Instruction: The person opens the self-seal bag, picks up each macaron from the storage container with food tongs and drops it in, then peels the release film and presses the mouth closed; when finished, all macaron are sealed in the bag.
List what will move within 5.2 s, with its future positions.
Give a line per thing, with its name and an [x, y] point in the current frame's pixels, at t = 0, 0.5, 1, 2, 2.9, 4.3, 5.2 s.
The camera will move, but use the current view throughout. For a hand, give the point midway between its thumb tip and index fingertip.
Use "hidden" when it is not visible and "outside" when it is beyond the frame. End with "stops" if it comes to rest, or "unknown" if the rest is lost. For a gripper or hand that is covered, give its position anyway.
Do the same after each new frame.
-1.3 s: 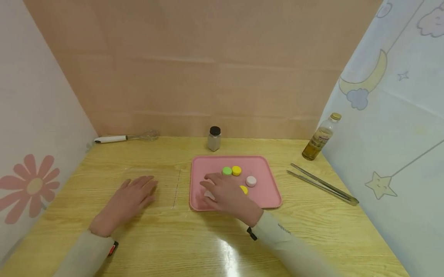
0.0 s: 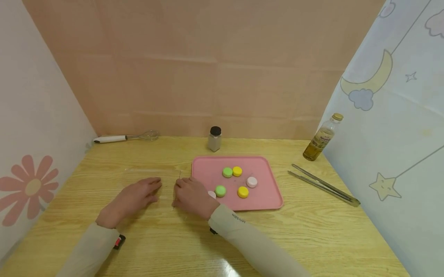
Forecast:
left hand: [160, 193] [159, 192] [155, 191] [151, 189] [146, 187] stops
right hand: [176, 200] [176, 202] [177, 202] [177, 199] [178, 203] [215, 187] [319, 209]

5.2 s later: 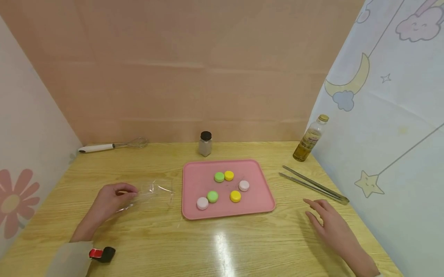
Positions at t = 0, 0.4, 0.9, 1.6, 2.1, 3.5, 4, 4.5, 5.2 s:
metal food tongs: [315, 185] [315, 185] [315, 185] [313, 184] [310, 184] [300, 185] [287, 193] [275, 195] [272, 194]
right hand: [310, 210] [339, 211] [345, 203] [332, 192] [325, 189] [318, 192] [308, 200] [298, 204] [290, 201]

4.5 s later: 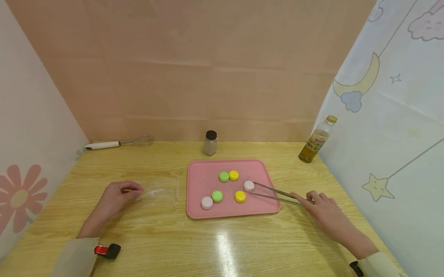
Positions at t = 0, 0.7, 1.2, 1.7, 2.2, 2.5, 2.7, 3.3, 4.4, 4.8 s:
metal food tongs: [282, 195] [278, 195] [277, 193] [277, 192] [277, 192] [274, 191] [269, 191] [238, 189] [196, 193] [186, 193]
pale pink macaron: [249, 185] [249, 185] [249, 185] [249, 185] [248, 184] [245, 183] [239, 183] [207, 187] [165, 196] [155, 197]
right hand: [304, 205] [296, 202] [296, 200] [298, 201] [300, 200] [297, 198] [291, 197] [259, 192] [214, 191] [204, 191]

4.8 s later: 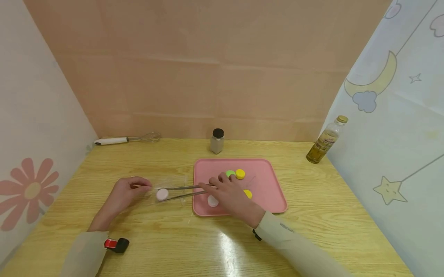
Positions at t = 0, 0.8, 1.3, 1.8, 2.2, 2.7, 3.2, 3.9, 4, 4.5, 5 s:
metal food tongs: [193, 191] [179, 191] [174, 191] [172, 193] [174, 192] [188, 192] [205, 192] [229, 191] [235, 191] [259, 197] [280, 203]
pale pink macaron: [162, 194] [148, 196] [142, 196] stops
right hand: [210, 189] [197, 189] [190, 190] [187, 192] [191, 192] [208, 193] [224, 193] [252, 195] [258, 196] [285, 205] [308, 215]

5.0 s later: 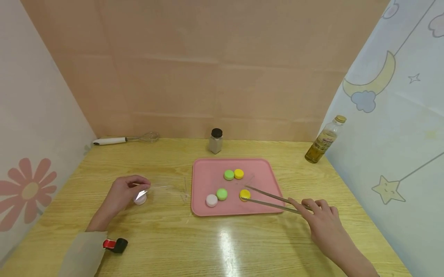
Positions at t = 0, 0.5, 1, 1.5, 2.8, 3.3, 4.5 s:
metal food tongs: [279, 202] [283, 206] [278, 205] [277, 205] [259, 198] [231, 195] [195, 188]
yellow macaron: [245, 195] [245, 195] [245, 195] [244, 195] [225, 190] [196, 192] [163, 190]
right hand: [307, 214] [311, 218] [302, 215] [302, 215] [284, 206] [256, 201] [214, 189]

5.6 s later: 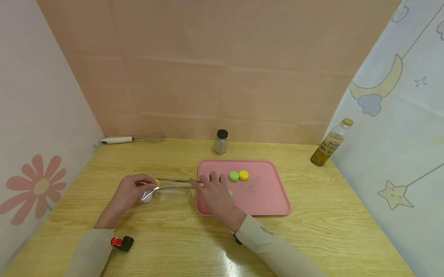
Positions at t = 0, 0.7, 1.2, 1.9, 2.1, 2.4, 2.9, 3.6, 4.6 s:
metal food tongs: [186, 185] [184, 187] [186, 187] [210, 188] [218, 189] [231, 190] [252, 196] [269, 205] [259, 201]
right hand: [201, 188] [198, 189] [202, 188] [228, 192] [236, 194] [247, 195] [271, 203] [288, 212] [275, 206]

